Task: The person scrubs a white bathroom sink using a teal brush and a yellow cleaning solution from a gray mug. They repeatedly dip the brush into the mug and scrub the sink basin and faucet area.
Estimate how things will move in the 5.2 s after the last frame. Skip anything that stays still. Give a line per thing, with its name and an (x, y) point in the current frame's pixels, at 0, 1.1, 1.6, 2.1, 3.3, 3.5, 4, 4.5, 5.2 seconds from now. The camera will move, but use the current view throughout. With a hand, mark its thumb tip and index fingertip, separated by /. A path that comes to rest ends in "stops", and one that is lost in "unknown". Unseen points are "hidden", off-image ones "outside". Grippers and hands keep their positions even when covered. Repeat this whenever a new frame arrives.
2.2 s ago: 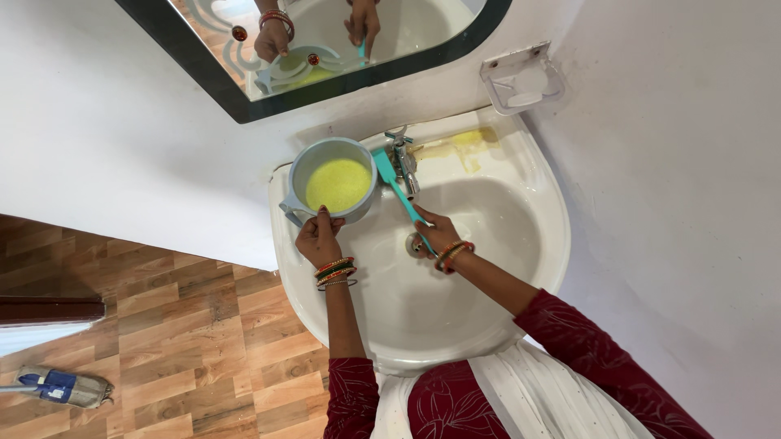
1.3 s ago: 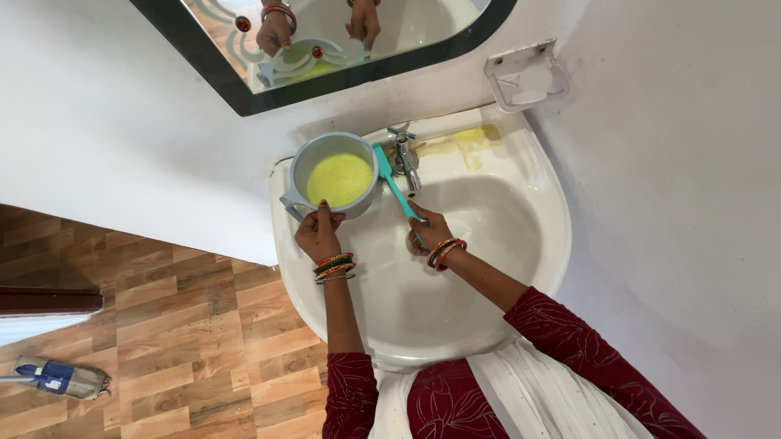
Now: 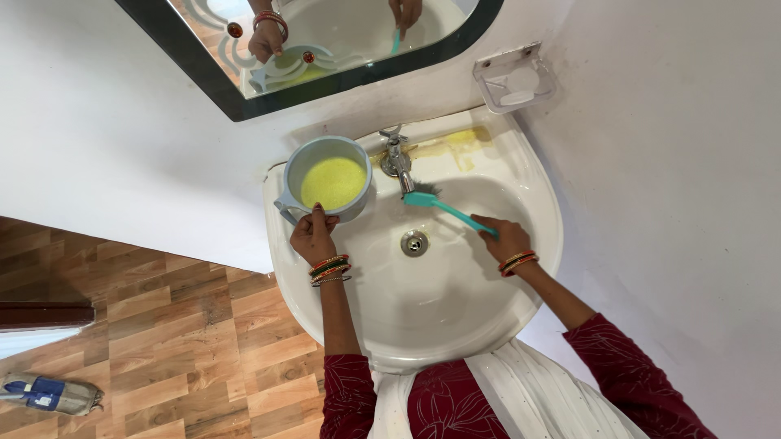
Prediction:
teal scrub brush: (449, 210) (415, 219) (474, 195) (403, 225) (458, 215) (454, 203) (423, 233) (442, 210) (465, 205)
right hand: (477, 231)/(470, 214) (452, 219)/(436, 210) (513, 202)/(502, 188) (436, 224)/(428, 211) (488, 215)/(482, 202) (486, 205)/(484, 190) (451, 234)/(448, 227) (472, 214)/(471, 203) (494, 212)/(495, 195)

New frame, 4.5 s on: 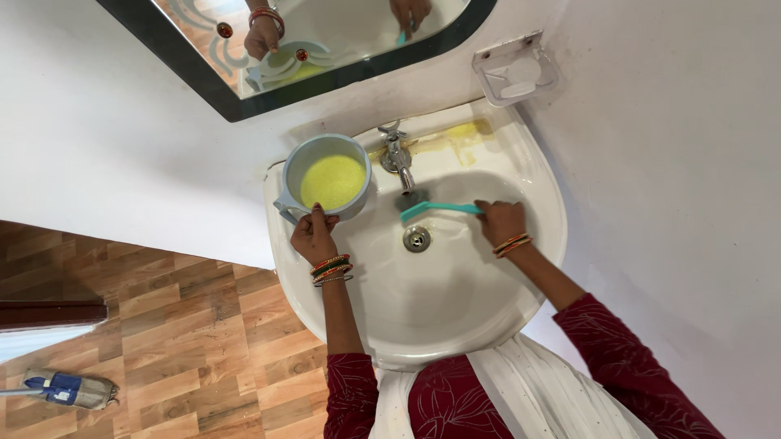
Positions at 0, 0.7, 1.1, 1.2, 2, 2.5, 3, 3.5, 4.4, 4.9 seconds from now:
teal scrub brush: (441, 206) (463, 200) (430, 225) (435, 224) (418, 229) (464, 197) (462, 218) (436, 217) (413, 242) (448, 232)
right hand: (470, 210)/(470, 198) (493, 207)/(494, 189) (458, 224)/(457, 212) (462, 224)/(461, 213) (444, 227)/(442, 216) (493, 203)/(496, 185) (489, 219)/(489, 209) (465, 215)/(462, 204) (444, 251)/(429, 240) (479, 244)/(465, 232)

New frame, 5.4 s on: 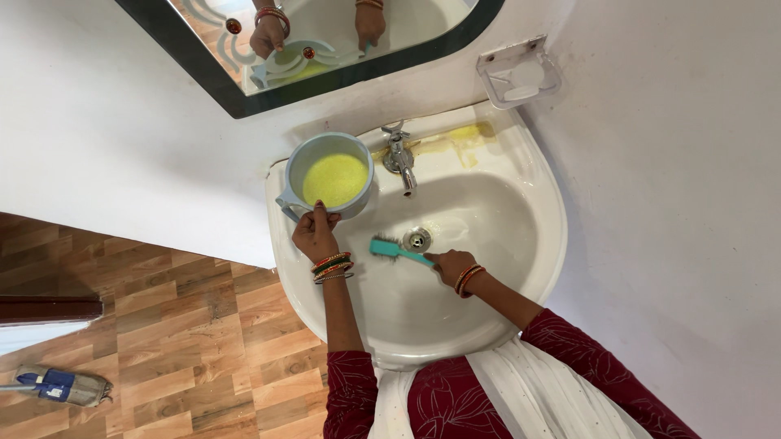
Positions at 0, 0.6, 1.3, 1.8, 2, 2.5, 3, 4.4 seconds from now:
teal scrub brush: (404, 252) (451, 232) (447, 244) (464, 230) (446, 257) (409, 261) (405, 248) (422, 252)
right hand: (433, 266)/(423, 254) (480, 250)/(469, 236) (481, 254)/(468, 244) (497, 238)/(484, 229) (480, 262)/(465, 253) (440, 267)/(426, 259) (435, 259)/(421, 246) (453, 261)/(441, 251)

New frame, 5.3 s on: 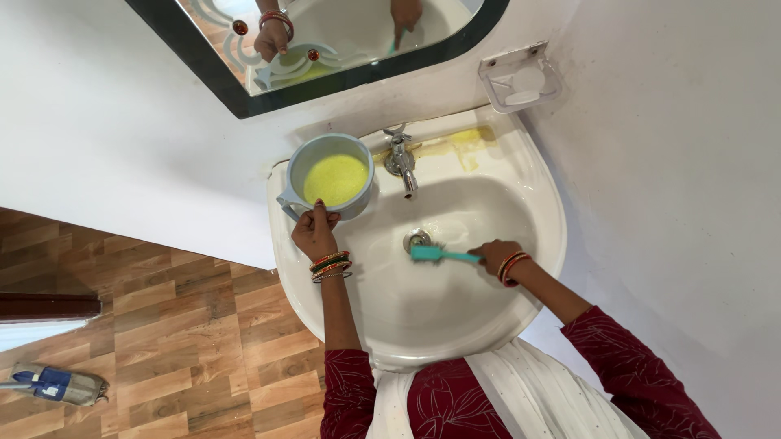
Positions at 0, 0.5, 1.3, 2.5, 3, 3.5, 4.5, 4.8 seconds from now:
teal scrub brush: (447, 255) (470, 236) (436, 275) (461, 231) (421, 249) (453, 245) (449, 235) (417, 247)
right hand: (480, 263)/(464, 254) (503, 244)/(488, 236) (471, 279)/(456, 272) (494, 240)/(480, 230) (449, 262)/(439, 251) (488, 252)/(472, 241) (480, 245)/(469, 233) (446, 261)/(436, 249)

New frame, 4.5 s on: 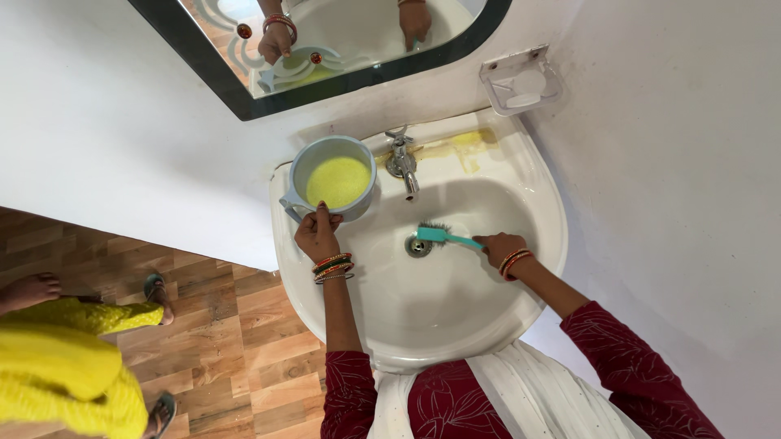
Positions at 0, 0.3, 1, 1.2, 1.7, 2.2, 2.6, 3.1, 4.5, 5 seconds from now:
teal scrub brush: (450, 238) (418, 250) (437, 242) (411, 255) (449, 256) (437, 281) (464, 253) (430, 284) (433, 243) (425, 267)
right hand: (482, 248)/(470, 236) (447, 263)/(437, 252) (465, 253)/(454, 240) (441, 268)/(430, 256) (484, 262)/(469, 252) (472, 286)/(458, 277) (498, 260)/(484, 252) (466, 288)/(450, 278) (462, 256)/(450, 242) (459, 272)/(443, 262)

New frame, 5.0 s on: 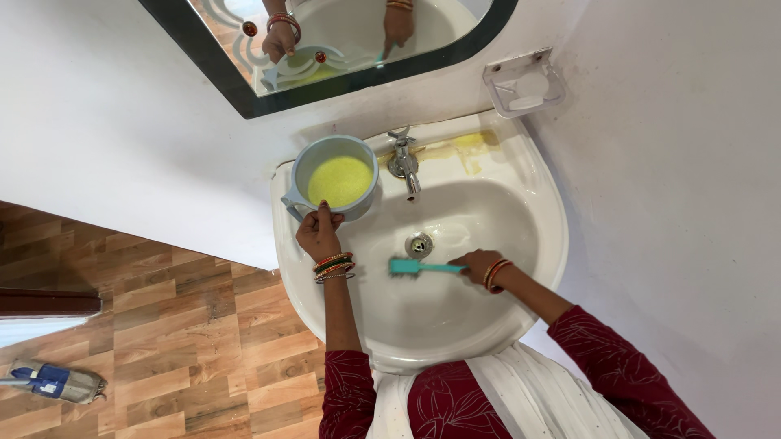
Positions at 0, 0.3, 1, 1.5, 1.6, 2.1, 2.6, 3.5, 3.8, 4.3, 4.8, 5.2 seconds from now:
teal scrub brush: (426, 267) (435, 242) (446, 246) (419, 256) (431, 260) (421, 248) (449, 246) (461, 231) (428, 246) (443, 259) (423, 250) (454, 248)
right hand: (459, 273)/(443, 263) (463, 252)/(451, 241) (477, 255)/(465, 243) (450, 266)/(437, 254) (461, 267)/(447, 255) (451, 261)/(439, 249) (479, 253)/(466, 243) (490, 244)/(476, 233) (455, 260)/(445, 247) (476, 264)/(460, 255) (451, 263)/(440, 251) (486, 256)/(471, 247)

